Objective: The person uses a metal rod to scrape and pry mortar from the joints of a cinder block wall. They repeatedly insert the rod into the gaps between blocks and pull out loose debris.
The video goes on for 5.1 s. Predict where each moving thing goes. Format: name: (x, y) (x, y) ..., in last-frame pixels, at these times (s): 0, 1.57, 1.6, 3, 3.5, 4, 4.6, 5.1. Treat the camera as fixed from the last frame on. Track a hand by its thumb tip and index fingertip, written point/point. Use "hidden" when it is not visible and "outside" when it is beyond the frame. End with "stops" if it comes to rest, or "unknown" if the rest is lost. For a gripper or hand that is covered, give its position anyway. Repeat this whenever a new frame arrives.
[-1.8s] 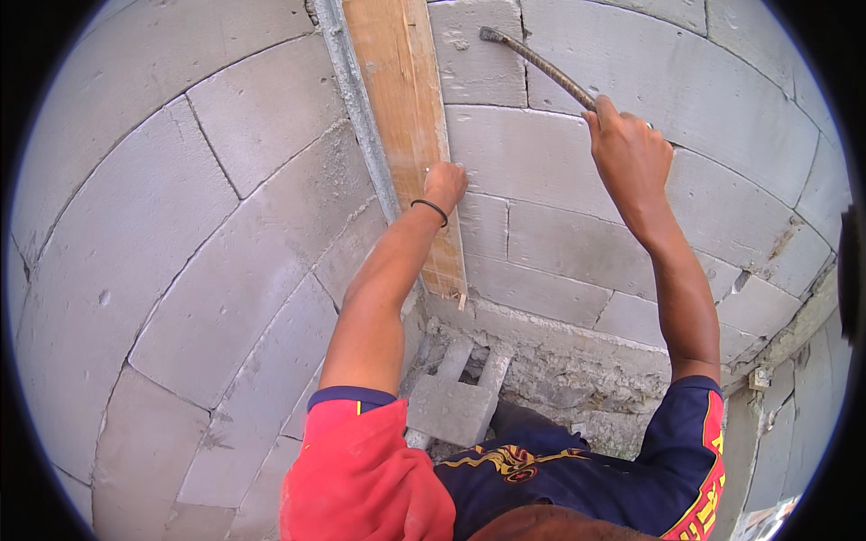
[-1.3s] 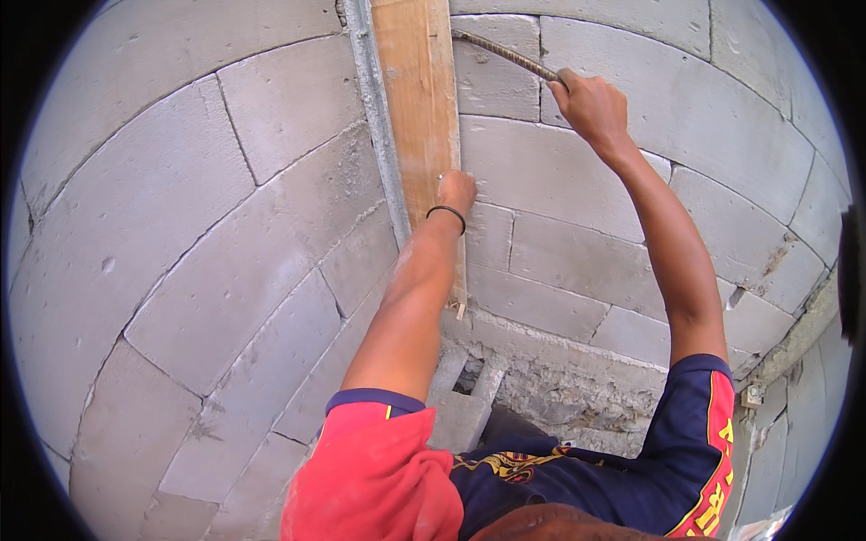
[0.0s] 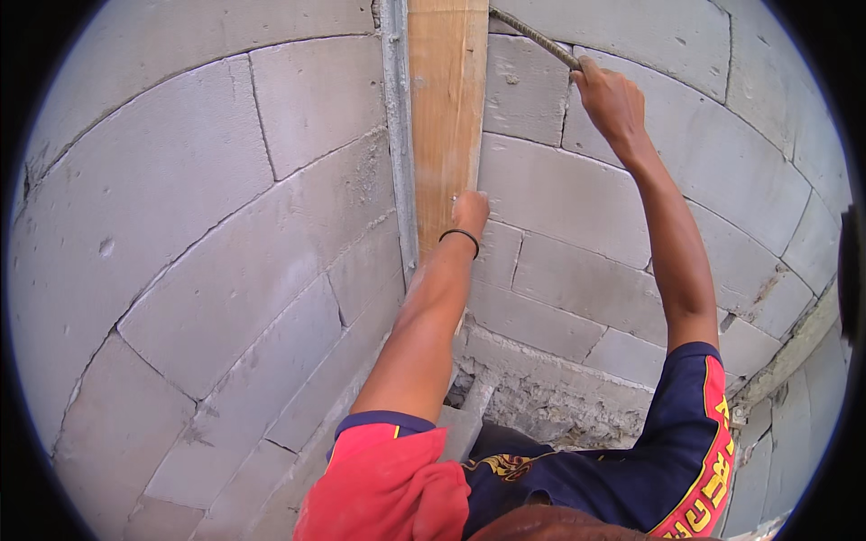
hooked metal rebar pry bar: (544, 42) (533, 10) (528, 11) (393, 24) (386, 28) (410, 188) (443, 198) (441, 193)
left hand: (479, 204)/(476, 206) (476, 210)/(473, 212) (475, 211)/(472, 213) (490, 213)/(491, 203) (254, 218)/(252, 208) (226, 191)/(227, 186) stops
right hand: (578, 66)/(590, 68) (543, 50)/(558, 45) (543, 50)/(556, 46) (400, 48)/(392, 57) (401, 58)/(391, 66) (434, 223)/(424, 226) (483, 219)/(468, 224) (475, 213)/(459, 219)

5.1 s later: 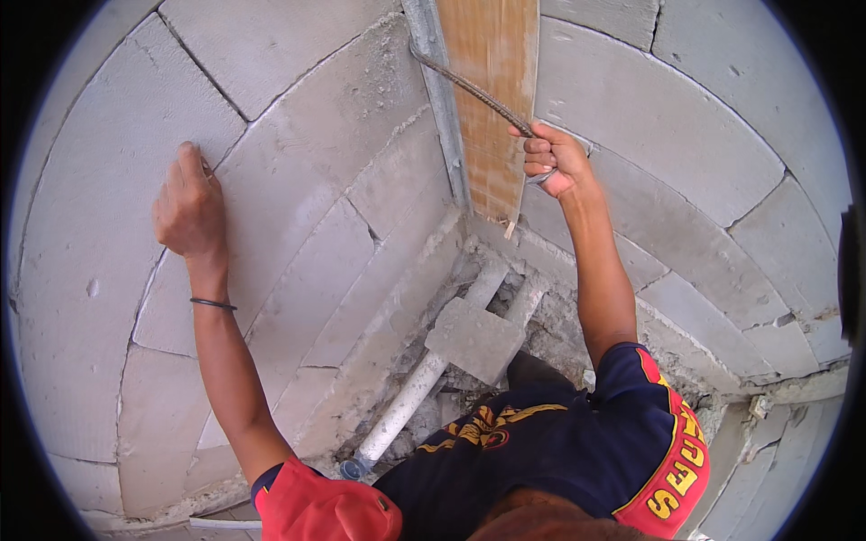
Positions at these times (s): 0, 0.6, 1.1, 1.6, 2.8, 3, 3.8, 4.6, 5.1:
hooked metal rebar pry bar: (484, 97) (399, 122) (411, 123) (477, 178) (428, 213) (453, 226) (491, 230) (494, 224) (478, 242)
small bunch of metal nails: hidden (214, 168) (213, 164) (203, 162) (179, 190) (246, 220) hidden hidden hidden
left hand: (191, 156)/(192, 154) (199, 152)/(200, 150) (198, 151)/(193, 146) (199, 146)/(189, 145) (183, 165)/(172, 163) (266, 193)/(250, 195) (485, 231)/(476, 229) (465, 211)/(476, 217) (464, 223)/(469, 238)
right hand: (529, 124)/(508, 130) (392, 169)/(386, 181) (413, 160)/(402, 179) (499, 204)/(495, 224) (426, 239)/(414, 255) (458, 259)/(454, 280) (522, 242)/(530, 237) (530, 240)/(535, 237) (497, 251)/(496, 267)

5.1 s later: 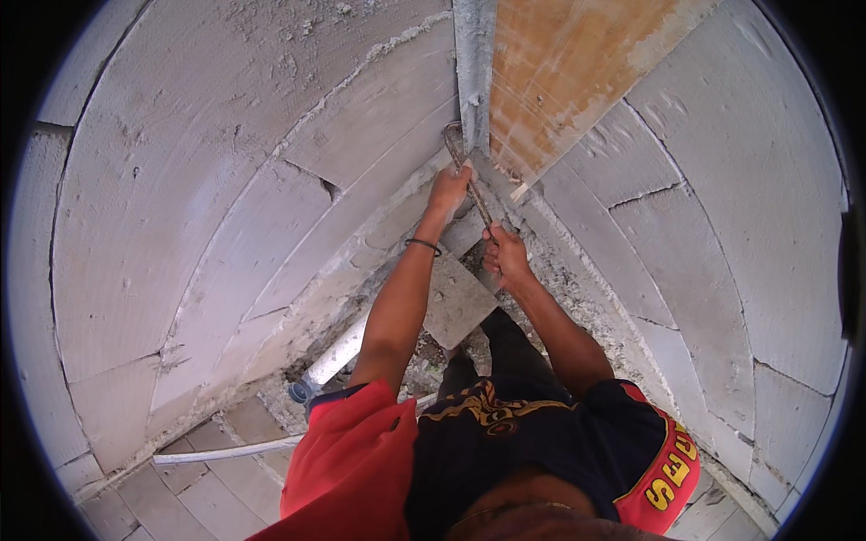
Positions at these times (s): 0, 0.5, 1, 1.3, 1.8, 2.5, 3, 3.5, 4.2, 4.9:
hooked metal rebar pry bar: (476, 197) (456, 195) (489, 247) (546, 264) (524, 152) (542, 198) (525, 172) (566, 187) hidden hidden
small bunch of metal nails: hidden (378, 240) (427, 241) (467, 232) (464, 102) hidden hidden hidden hidden hidden
left hand: (467, 166)/(467, 185) (396, 226)/(393, 240) (441, 229)/(443, 243) (486, 226)/(483, 241) (520, 106)/(484, 120) (588, 81)/(580, 68) (588, 79)/(575, 73) (578, 82)/(570, 78) (571, 70)/(565, 69) (619, 75)/(625, 65)
right hand: (497, 219)/(489, 237) (461, 229)/(459, 248) (517, 296)/(523, 308) (513, 301)/(511, 296) (437, 129)/(449, 137) (484, 240)/(491, 234) (449, 196)/(458, 196) (527, 241)/(526, 239) unknown

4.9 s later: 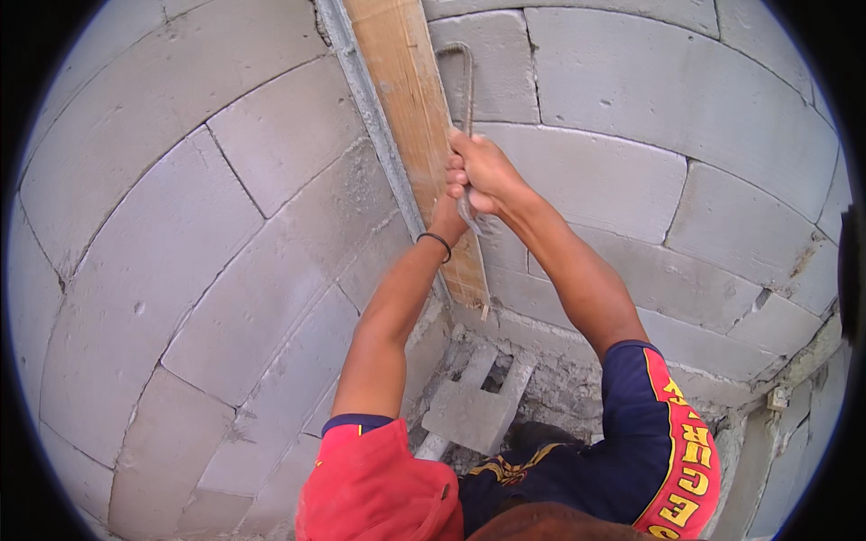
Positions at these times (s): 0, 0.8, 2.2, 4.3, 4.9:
hooked metal rebar pry bar: (468, 119) (436, 95) outside hidden hidden
left hand: (473, 195)/(474, 189) (473, 201)/(469, 197) (475, 212)/(474, 212) (274, 39)/(273, 55) outside
right hand: (435, 129)/(442, 143) (412, 100)/(408, 117) outside outside unknown

